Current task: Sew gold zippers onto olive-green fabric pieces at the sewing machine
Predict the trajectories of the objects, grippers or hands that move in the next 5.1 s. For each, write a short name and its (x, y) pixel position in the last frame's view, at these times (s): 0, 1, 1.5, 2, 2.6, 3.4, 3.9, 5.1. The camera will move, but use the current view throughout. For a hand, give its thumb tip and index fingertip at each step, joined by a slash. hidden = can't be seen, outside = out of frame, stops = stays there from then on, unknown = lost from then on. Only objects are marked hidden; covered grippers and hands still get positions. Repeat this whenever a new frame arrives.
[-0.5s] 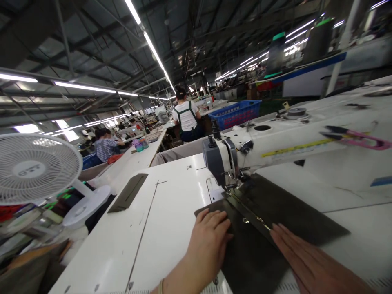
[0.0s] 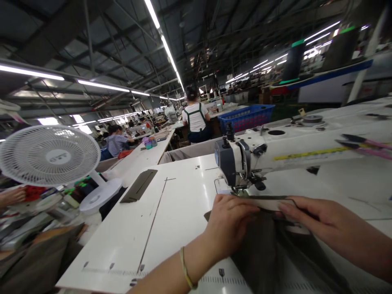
olive fabric piece with gold zipper and facing: (273, 241) (285, 233) (279, 236) (282, 235) (288, 239) (287, 242) (285, 238) (277, 223)
left hand: (248, 214)/(255, 209) (251, 200)/(248, 200) (242, 230)/(243, 235) (240, 218)/(239, 217) (240, 213)/(241, 217) (243, 207)/(249, 207) (238, 205)/(244, 206) (246, 221)/(250, 219)
right hand: (281, 204)/(283, 221) (225, 250)/(225, 252) (272, 205)/(263, 194) unknown

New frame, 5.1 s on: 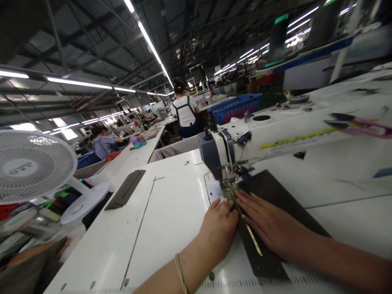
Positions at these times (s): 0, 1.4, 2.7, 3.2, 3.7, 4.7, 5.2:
olive fabric piece with gold zipper and facing: (266, 216) (265, 201) (249, 195) (251, 199) (258, 190) (255, 186) (257, 184)
left hand: (235, 217)/(239, 214) (235, 210)/(238, 209) (231, 206)/(234, 200) (232, 203)/(234, 199) (235, 214)/(237, 211) (236, 217)/(233, 207) (236, 212)/(236, 206)
right hand: (247, 217)/(235, 202) (247, 209)/(233, 199) (234, 187)/(238, 192) (236, 185)/(239, 189) (246, 207)/(232, 207) (243, 211)/(231, 204) (242, 205)/(230, 200)

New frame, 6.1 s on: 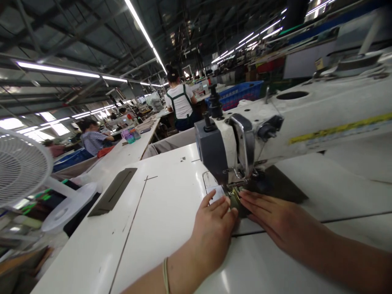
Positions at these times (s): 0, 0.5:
left hand: (238, 214)/(241, 216) (235, 205)/(235, 207)
right hand: (256, 209)/(238, 204) (249, 198)/(236, 198)

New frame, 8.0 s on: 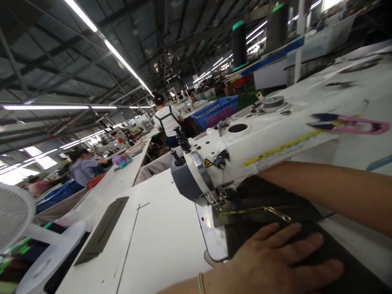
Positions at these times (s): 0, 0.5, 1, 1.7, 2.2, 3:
olive fabric piece with gold zipper and facing: (279, 225) (284, 240) (277, 234) (279, 238) (275, 234) (273, 229)
left hand: outside/(344, 264) (243, 246)/(239, 238) (224, 225)/(227, 227) (225, 223)/(227, 226) (224, 219)/(224, 224) (219, 217)/(222, 220)

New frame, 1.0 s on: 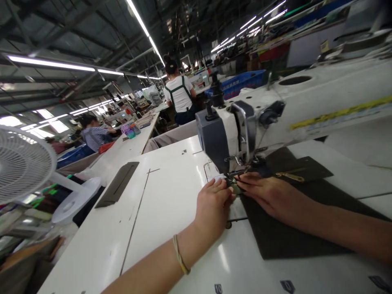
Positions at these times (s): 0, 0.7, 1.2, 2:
left hand: (233, 193)/(236, 195) (235, 190)/(236, 194) (234, 187)/(233, 192) (229, 185)/(231, 188)

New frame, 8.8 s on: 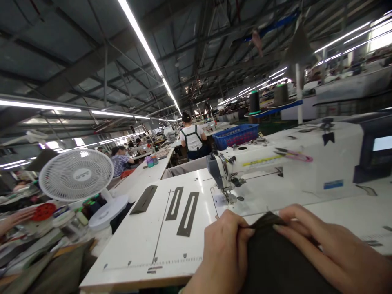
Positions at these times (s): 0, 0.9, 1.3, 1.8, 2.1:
olive fabric piece with gold zipper: (276, 257) (267, 229) (273, 229) (274, 227) (267, 223)
left hand: (243, 232)/(249, 237) (256, 255)/(240, 213) (262, 255)/(243, 210) (261, 250)/(242, 206) (261, 249)/(241, 205)
right hand: (281, 236)/(280, 233) (256, 189)/(261, 199) (264, 202)/(269, 203) (270, 198)/(270, 184) (276, 259)/(262, 216)

